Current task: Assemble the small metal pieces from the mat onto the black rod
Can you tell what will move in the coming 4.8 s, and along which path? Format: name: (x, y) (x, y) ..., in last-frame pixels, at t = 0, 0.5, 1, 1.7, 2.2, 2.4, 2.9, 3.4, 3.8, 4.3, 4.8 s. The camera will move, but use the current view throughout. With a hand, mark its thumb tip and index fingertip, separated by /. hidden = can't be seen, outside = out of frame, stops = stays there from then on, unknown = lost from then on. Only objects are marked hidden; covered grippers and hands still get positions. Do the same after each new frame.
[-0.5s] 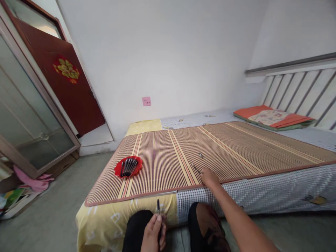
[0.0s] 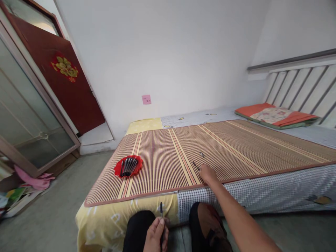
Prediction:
black pen barrel: (161, 213) (161, 214) (162, 184) (156, 188) (166, 201) (167, 203) (175, 210) (177, 209) (179, 209) (179, 208) (180, 211)
thin black pen refill with metal tip: (196, 167) (194, 161) (179, 160) (165, 178) (182, 197) (184, 201) (199, 189) (198, 184) (199, 183) (202, 186) (205, 191)
left hand: (164, 218)/(168, 225) (166, 219)/(166, 229) (170, 187)/(169, 190) (169, 198)/(169, 199) (180, 212)/(177, 212) (182, 215)/(177, 216) (174, 207)/(187, 208) (175, 207)/(188, 212) (177, 207)/(189, 212) (178, 207)/(189, 213) (182, 214)/(182, 213)
right hand: (198, 171)/(201, 170) (198, 166)/(197, 167) (181, 166)/(180, 170) (168, 190)/(170, 196) (186, 171)/(179, 169) (186, 175)/(180, 173) (207, 169)/(203, 165) (209, 166)/(207, 163) (208, 166)/(206, 162) (213, 172)/(210, 167) (217, 171)/(213, 166)

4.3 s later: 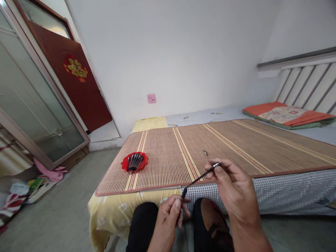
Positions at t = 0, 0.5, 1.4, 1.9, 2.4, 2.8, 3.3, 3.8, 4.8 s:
thin black pen refill with metal tip: (202, 176) (204, 178) (181, 182) (181, 181) (181, 182) (182, 183) (180, 182) (181, 182) (174, 179)
left hand: (180, 197)/(191, 204) (184, 203)/(184, 204) (179, 198)/(186, 204) (178, 198)/(186, 204) (181, 198)/(186, 204) (181, 198)/(187, 205) (179, 198)/(185, 204) (180, 197)/(186, 203) (183, 201)/(182, 208)
right hand: (214, 166)/(211, 161) (218, 165)/(214, 161) (182, 182)/(177, 184) (182, 179)/(174, 178) (185, 175)/(176, 175) (184, 176)/(178, 176) (183, 175)/(176, 176) (183, 176)/(175, 177) (180, 181)/(177, 185)

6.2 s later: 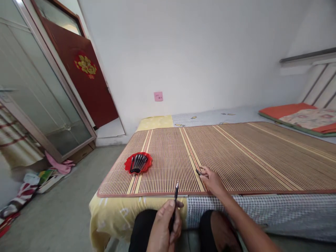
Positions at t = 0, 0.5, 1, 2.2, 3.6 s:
black pen barrel: (175, 202) (181, 219) (188, 225) (178, 215) (174, 216)
thin black pen refill with metal tip: (177, 185) (185, 196) (193, 202) hidden hidden
clear pen cap with black clip: (200, 173) (207, 201) (208, 209) (185, 220) (177, 206)
left hand: (173, 199)/(182, 207) (182, 212)/(190, 223) (187, 220)/(196, 232) (182, 215)/(180, 214) (178, 215)/(174, 218)
right hand: (202, 175)/(198, 169) (202, 185)/(202, 181) (203, 184)/(202, 180) unknown

